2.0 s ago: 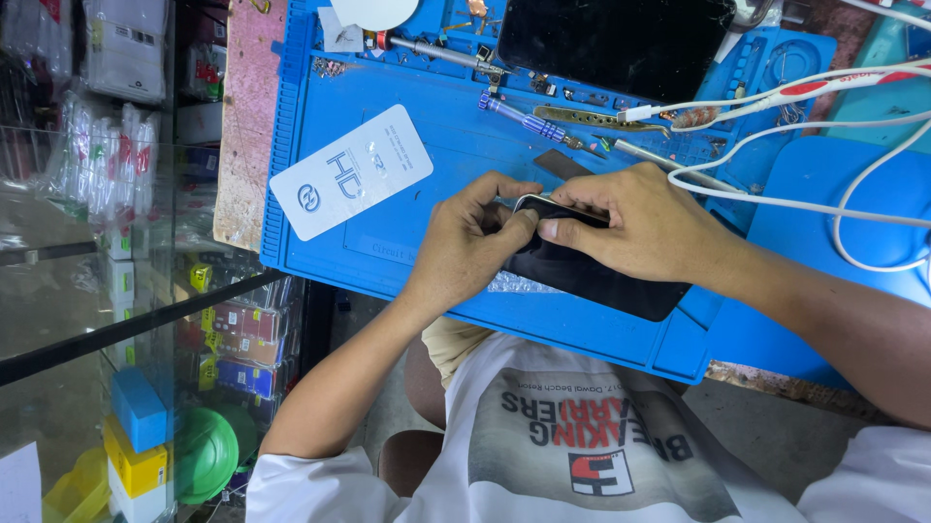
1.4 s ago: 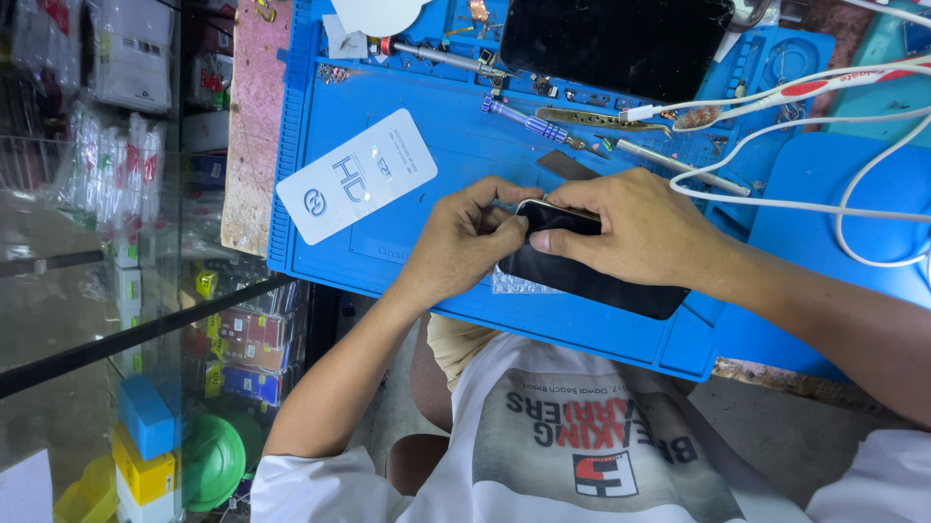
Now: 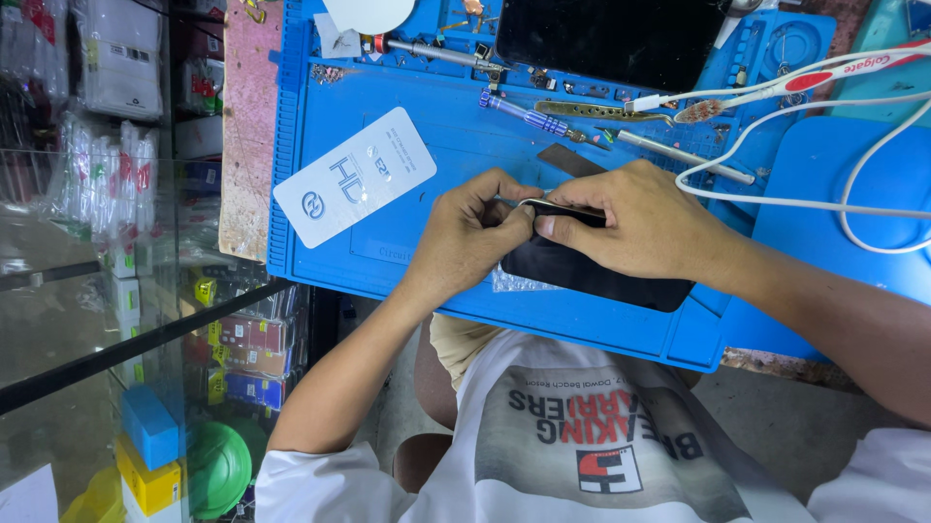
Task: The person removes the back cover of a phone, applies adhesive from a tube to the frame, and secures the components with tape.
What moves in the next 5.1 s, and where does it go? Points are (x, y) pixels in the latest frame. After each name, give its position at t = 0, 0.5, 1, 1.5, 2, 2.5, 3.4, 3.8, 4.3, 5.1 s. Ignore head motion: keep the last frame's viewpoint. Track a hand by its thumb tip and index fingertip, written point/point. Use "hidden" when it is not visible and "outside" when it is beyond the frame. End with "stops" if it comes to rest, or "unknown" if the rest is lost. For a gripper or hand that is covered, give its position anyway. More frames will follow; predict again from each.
smartphone with loose display: (596, 259) (602, 258) (598, 260) (599, 258) (599, 255) (584, 244) stops
white HD screen protector card: (355, 177) (355, 177) (355, 177) (355, 177) (355, 177) (355, 177) (338, 172) (302, 187) (91, 192) outside
left hand: (529, 211)/(536, 206) (528, 224)/(538, 200) (531, 212)/(531, 206) (521, 213)/(535, 194) (523, 214)/(540, 193) (520, 211)/(533, 183) (337, 166)/(218, 174) (275, 203)/(203, 201) (110, 216)/(47, 202) outside
right hand: (544, 230)/(545, 218) (556, 233)/(553, 212) (553, 230)/(546, 207) (553, 226)/(552, 210) (545, 216)/(549, 212) (582, 285)/(596, 183) (692, 358)/(722, 322) (687, 343)/(719, 307) (687, 321)/(738, 287) (716, 291)/(791, 243)

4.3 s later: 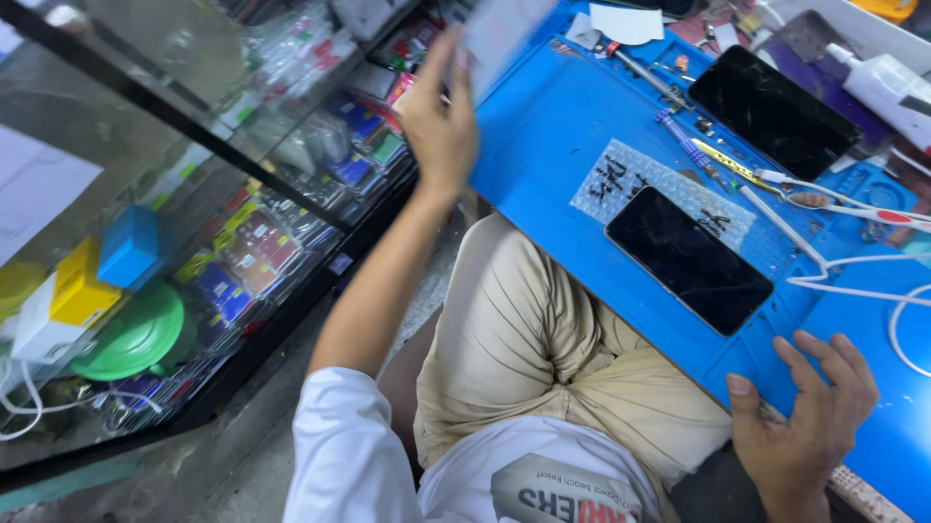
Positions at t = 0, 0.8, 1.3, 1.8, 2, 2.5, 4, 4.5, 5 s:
smartphone with loose display: (689, 260) (689, 260) (689, 260) (728, 256) (714, 273) (631, 148) (725, 227) (723, 215) (733, 184)
white HD screen protector card: (498, 36) outside hidden hidden hidden hidden hidden hidden hidden
left hand: (464, 58)/(453, 26) outside outside (698, 294)/(780, 249) (688, 307)/(757, 263) (599, 106)/(673, 136) (647, 263)/(680, 153) (596, 245)/(627, 152) (594, 234)/(622, 120)
right hand: (733, 374)/(784, 360) (730, 404)/(798, 395) (701, 392)/(773, 371) (739, 374)/(773, 352) (756, 398)/(783, 375) (697, 300)/(694, 263) (724, 304)/(760, 254) (725, 308)/(759, 263) (673, 206)/(687, 171)

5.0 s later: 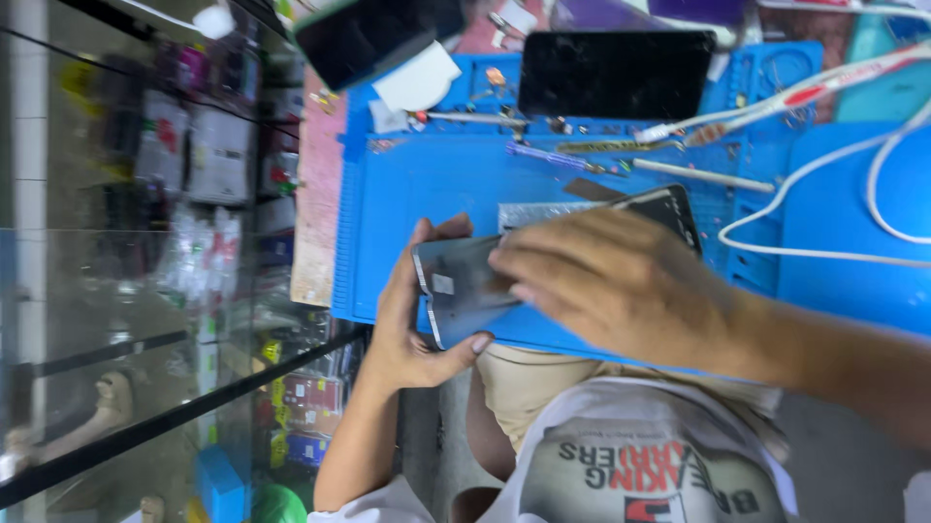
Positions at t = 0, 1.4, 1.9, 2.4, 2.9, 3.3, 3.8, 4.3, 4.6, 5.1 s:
smartphone with loose display: (560, 254) (635, 244) (629, 250) (591, 288) stops
FLY-T7000 glue tube: hidden hidden hidden outside (782, 56) (677, 273) (674, 166) (668, 157) (657, 158) (652, 177)
small white paper scrap: (387, 116) (387, 116) (387, 116) (387, 116) (376, 118) (368, 119) (377, 113) (445, 156) (541, 180) (547, 219)
left hand: (488, 339)/(423, 220) (631, 289)/(650, 181) (643, 291)/(647, 190) (620, 233)/(580, 133) (412, 139)/(413, 117) (363, 127)/(351, 113) (380, 111)/(362, 118) (439, 163)/(442, 153) (540, 203)/(535, 183) (538, 230)/(532, 215)
right hand: (526, 298)/(510, 260) outside (681, 7)/outside (656, 54)/outside (706, 110)/(711, 15) (637, 308)/(616, 226) (639, 221)/(610, 148) (618, 203)/(589, 136) (603, 213)/(575, 137) (609, 224)/(568, 163)

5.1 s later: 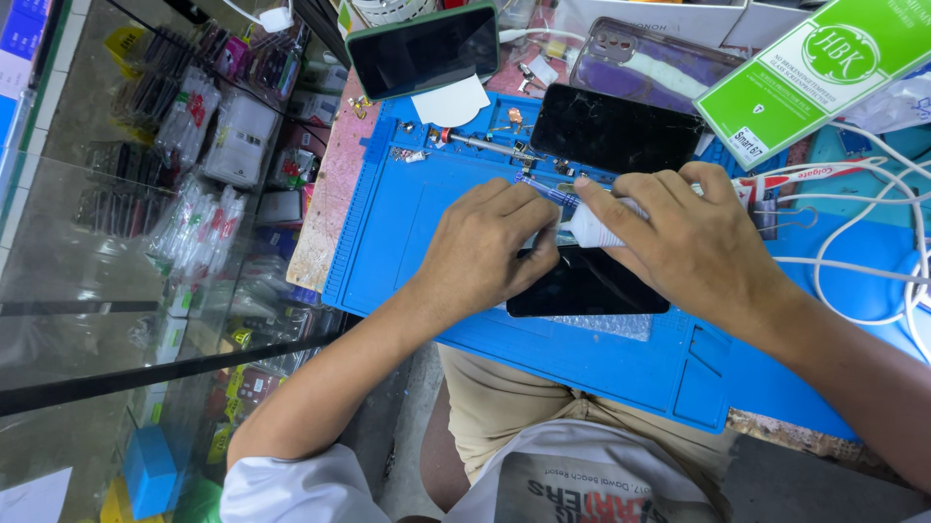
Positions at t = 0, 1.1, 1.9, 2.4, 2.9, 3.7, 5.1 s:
smartphone with loose display: (588, 282) (588, 282) (588, 282) (588, 282) (588, 282) (588, 282) (650, 272)
FLY-T7000 glue tube: (647, 218) (658, 201) hidden hidden (584, 205) (824, 426) (903, 226)
small white paper scrap: (557, 232) hidden (635, 141) stops
left hand: (549, 239)/(547, 223) (488, 182)/(481, 163) (503, 202)/(494, 129) unknown
right hand: (607, 248)/(583, 188) (617, 225)/(601, 168) unknown

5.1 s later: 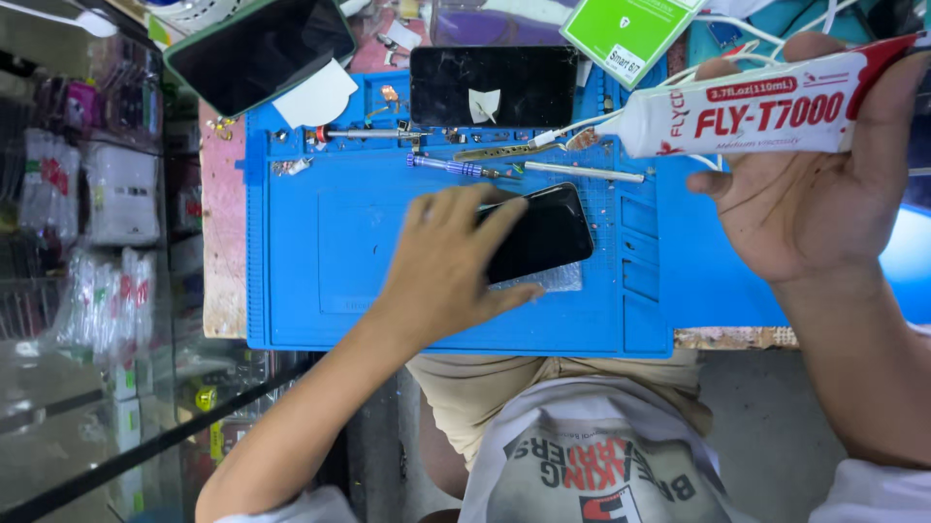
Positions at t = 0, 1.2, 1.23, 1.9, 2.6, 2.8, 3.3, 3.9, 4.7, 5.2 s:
smartphone with loose display: (524, 240) (497, 194) (493, 187) (480, 196) (427, 246) (426, 246) (430, 245) (423, 251) (439, 243) (449, 235)
FLY-T7000 glue tube: (764, 110) (722, 177) (720, 177) (742, 199) (517, 176) (515, 175) (518, 177) (509, 195) (519, 188) (531, 184)
left hand: (523, 288)/(507, 196) (434, 319)/(388, 202) (429, 320)/(380, 205) (436, 313)/(399, 202) (419, 300)/(380, 210) stops
right hand: (916, 87)/(788, 82) (698, 175)/(698, 148) (690, 177)/(692, 153) (794, 184)/(761, 180) (547, 143)/(527, 138) (547, 147)/(527, 141) (548, 149)/(527, 145) (532, 173)/(522, 155) (543, 167)/(530, 155) (559, 166)/(545, 153)

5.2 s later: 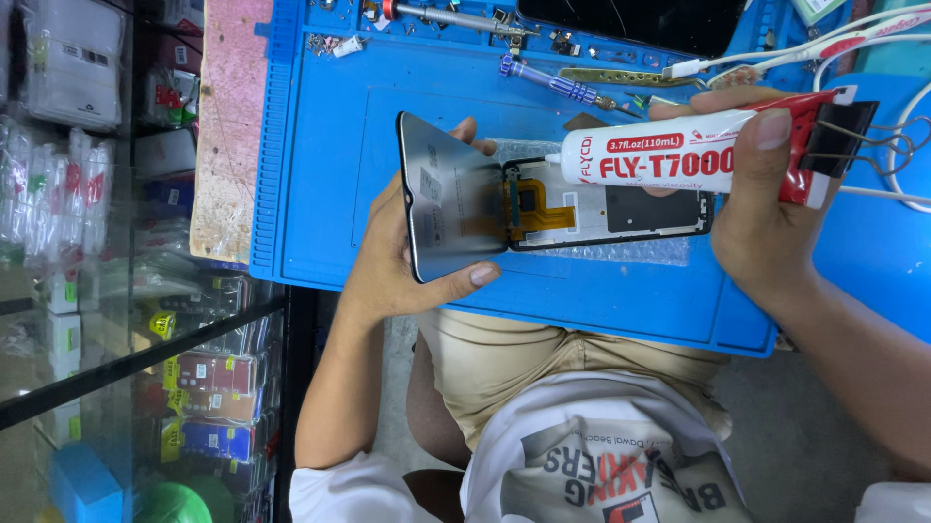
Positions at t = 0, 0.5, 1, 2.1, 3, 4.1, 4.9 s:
FLY-T7000 glue tube: (689, 153) (709, 155) (729, 155) (799, 149) (860, 156) (856, 153) (860, 165)
left hand: (493, 272)/(465, 153) (489, 274)/(477, 174) (487, 274)/(453, 132) stops
right hand: (764, 134)/(708, 115) (786, 135)/(731, 115) (812, 137)/(754, 118) (892, 118)/(819, 107) outside/(868, 124) outside/(886, 110) (905, 140)/(848, 132)

